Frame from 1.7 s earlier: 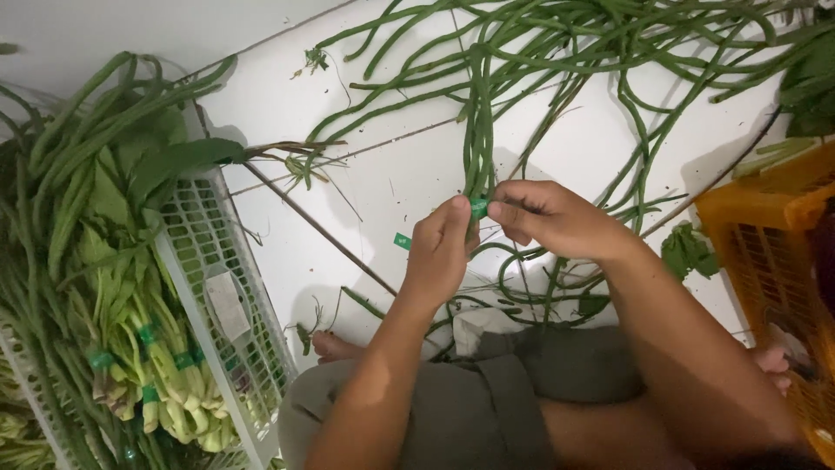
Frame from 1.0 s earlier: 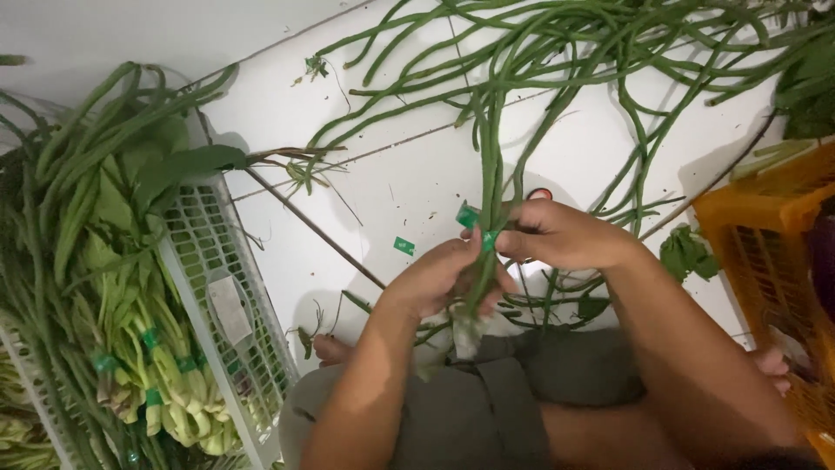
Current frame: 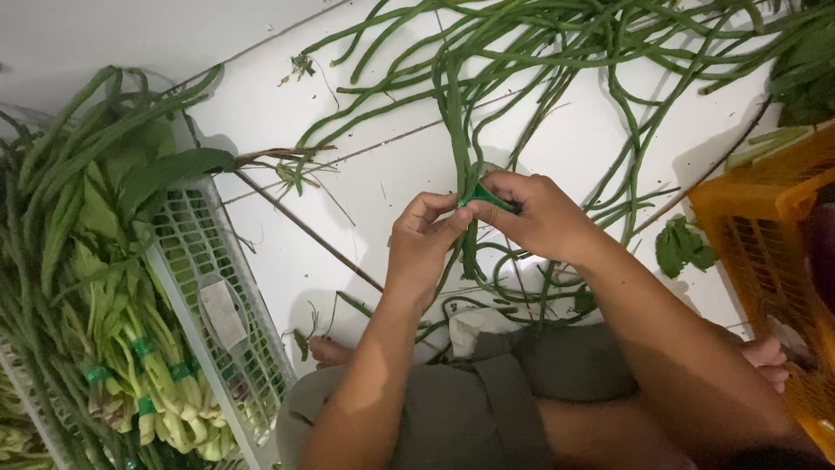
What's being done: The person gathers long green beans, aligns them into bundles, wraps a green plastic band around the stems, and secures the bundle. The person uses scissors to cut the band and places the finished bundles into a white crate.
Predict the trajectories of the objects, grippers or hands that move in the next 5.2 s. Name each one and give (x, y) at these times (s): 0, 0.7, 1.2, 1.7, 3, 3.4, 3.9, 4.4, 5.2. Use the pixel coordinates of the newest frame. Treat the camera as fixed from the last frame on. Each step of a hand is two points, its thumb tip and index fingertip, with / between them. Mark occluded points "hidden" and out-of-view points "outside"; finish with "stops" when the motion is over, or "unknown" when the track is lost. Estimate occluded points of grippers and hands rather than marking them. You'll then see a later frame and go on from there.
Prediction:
bundle of long green beans: (458, 131) (461, 132) (460, 131) (456, 126) (476, 130) (481, 127) (503, 129) (514, 129) (482, 115)
left hand: (465, 208)/(461, 205) (447, 199)/(459, 207) (472, 213)/(467, 201) (452, 207)/(457, 209) (459, 204)/(484, 236) (447, 203)/(471, 229) (456, 230)/(472, 256) (475, 253)/(456, 282) (465, 215)/(471, 218)
right hand: (471, 202)/(482, 212) (477, 203)/(473, 226) (472, 197)/(475, 218) (463, 196)/(471, 215) (491, 205)/(509, 246) (503, 200)/(506, 247) (509, 223)/(515, 255) (495, 243)/(501, 267) (484, 206)/(479, 198)

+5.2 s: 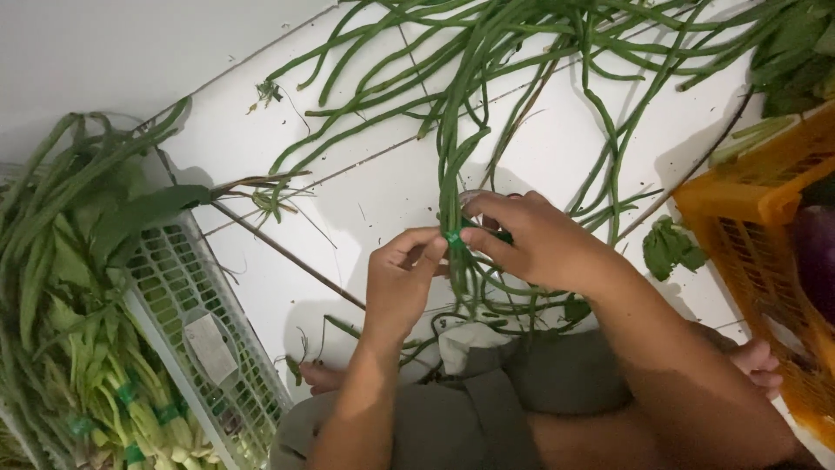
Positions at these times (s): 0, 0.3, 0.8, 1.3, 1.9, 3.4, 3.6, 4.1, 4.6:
bundle of long green beans: (453, 137) (468, 141) (450, 119) (473, 139) (502, 172) (498, 170) (494, 153) (501, 137) (559, 289)
roll of green tape: (480, 215) (482, 232) (420, 205) (415, 227) (433, 264) (448, 249) (446, 266) stops
black and orange scissors: (507, 209) (507, 209) (495, 234) (485, 236) (475, 253) (516, 247) (524, 235) stops
left hand: (444, 237)/(452, 238) (452, 243)/(445, 232) (382, 203)/(384, 190) (379, 218)/(391, 203) (398, 248)/(412, 234) (392, 231)/(412, 233) (407, 232)/(410, 239) (412, 241)/(425, 240) outside
right hand: (460, 231)/(456, 219) (464, 235)/(461, 238) (528, 240)/(496, 222) (515, 248)/(495, 223) (516, 277)/(490, 242) (549, 270)/(550, 251) (560, 258)/(565, 243) (526, 235)/(530, 203) (664, 259)/(622, 257)

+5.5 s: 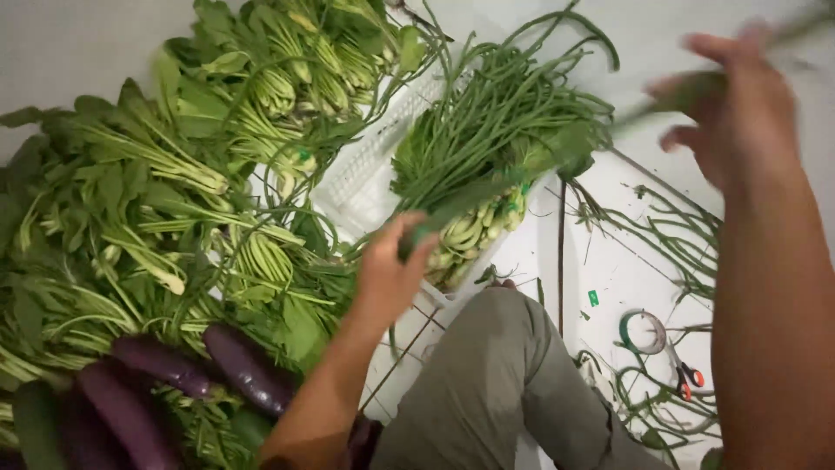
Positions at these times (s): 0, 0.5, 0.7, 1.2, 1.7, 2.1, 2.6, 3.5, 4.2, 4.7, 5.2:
bundle of long green beans: (561, 150) (457, 130) (455, 122) (455, 122) hidden hidden hidden hidden hidden hidden hidden
bundle of long green beans: hidden hidden hidden hidden (723, 286) (758, 279) (738, 348) (792, 327) (762, 357) (734, 345) (729, 332)
left hand: (433, 242)/(427, 216) (420, 215)/(407, 191) (424, 222)/(410, 191) (614, 316)/(616, 298) (630, 235)/(623, 227) (693, 307)/(689, 299) (628, 242)/(618, 219) (763, 296)/(757, 292) (789, 311)/(805, 315) (637, 183)/(658, 194) (681, 226)/(696, 228)
right hand: (762, 30)/(695, 40) (625, 272)/(621, 272) (682, 356)/(681, 350) (660, 355)/(664, 347) (745, 350)/(731, 340) (760, 342)/(774, 319) (701, 347)/(687, 344) (769, 338)/(778, 327) (699, 359)/(693, 353) outside (727, 325)/(725, 307)

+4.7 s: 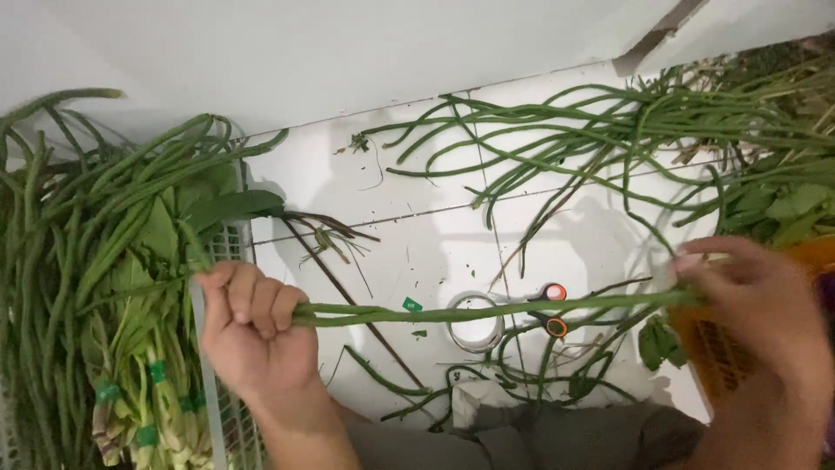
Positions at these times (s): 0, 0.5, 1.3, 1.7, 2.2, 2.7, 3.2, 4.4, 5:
bundle of long green beans: (489, 311) (471, 306) (443, 294) (435, 299) (420, 318) (391, 373) (389, 378) (396, 380) (388, 373)
left hand: (200, 275)/(217, 282) (337, 229)/(355, 215) (414, 242)/(436, 236) (386, 225)/(415, 230) (195, 269)/(213, 261) (318, 228)/(344, 231) (322, 230)/(349, 225) (340, 231)/(368, 230) (351, 241)/(381, 231)
right hand: (686, 268)/(689, 253) (513, 227)/(501, 207) (430, 253)/(448, 245) (414, 292)/(446, 231) (545, 379)/(555, 364) (493, 217)/(482, 193) (509, 269)/(495, 236) (379, 273)/(373, 257) (365, 268)/(363, 258)

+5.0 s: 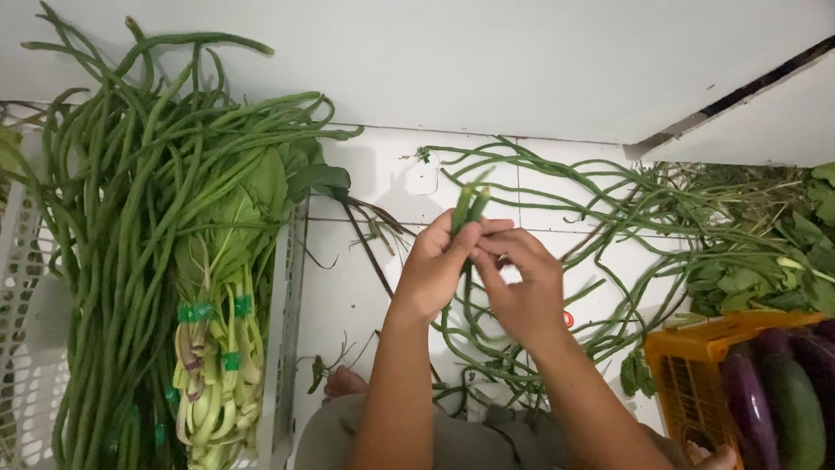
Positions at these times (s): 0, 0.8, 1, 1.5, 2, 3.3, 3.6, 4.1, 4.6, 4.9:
roll of green tape: (491, 328) (491, 328) (491, 328) (491, 328) (491, 328) (491, 328) (491, 328) (490, 331) (553, 289) (556, 274)
bundle of long green beans: (483, 342) (497, 328) (484, 331) (481, 323) (473, 328) (560, 270) (554, 261) (550, 257) (572, 244) (572, 244)
left hand: (479, 221)/(494, 220) (402, 206)/(408, 197) (412, 201)/(427, 200) (394, 194)/(402, 192) (422, 204)/(438, 201) (340, 232)/(357, 263) (398, 220)/(412, 255) (417, 202)/(377, 204) (579, 314)/(553, 263) (549, 286)/(545, 271)
right hand: (469, 249)/(473, 240) (593, 368)/(588, 299) (526, 231)/(528, 216) (496, 263)/(493, 258) (475, 282)/(465, 274) (699, 260)/(717, 284) (549, 333)/(552, 321) (516, 336)/(522, 332) (567, 275)/(573, 271) (579, 269)/(590, 256)

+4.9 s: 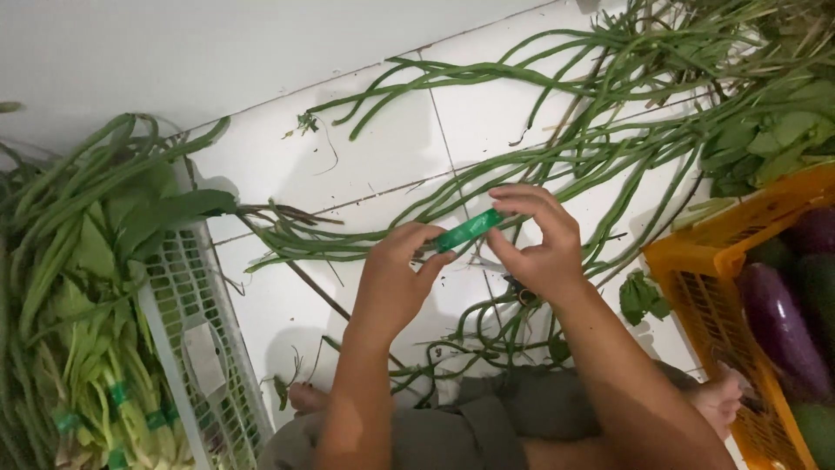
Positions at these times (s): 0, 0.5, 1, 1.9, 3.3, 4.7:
roll of green tape: (467, 231) (444, 237) (445, 238) (462, 237) (456, 244) (441, 288)
bundle of long green beans: (509, 172) (509, 172) (509, 172) (509, 172) (509, 172) (489, 187)
left hand: (451, 253)/(447, 234) (430, 246)/(435, 231) (430, 249)/(435, 231) (458, 266)/(450, 242) (456, 239)/(457, 239) (352, 262)/(352, 233)
right hand: (489, 220)/(492, 203) (471, 239)/(471, 232) (472, 234)/(469, 233) (486, 217)/(481, 228) (484, 237)/(469, 234) (450, 269)/(446, 272)

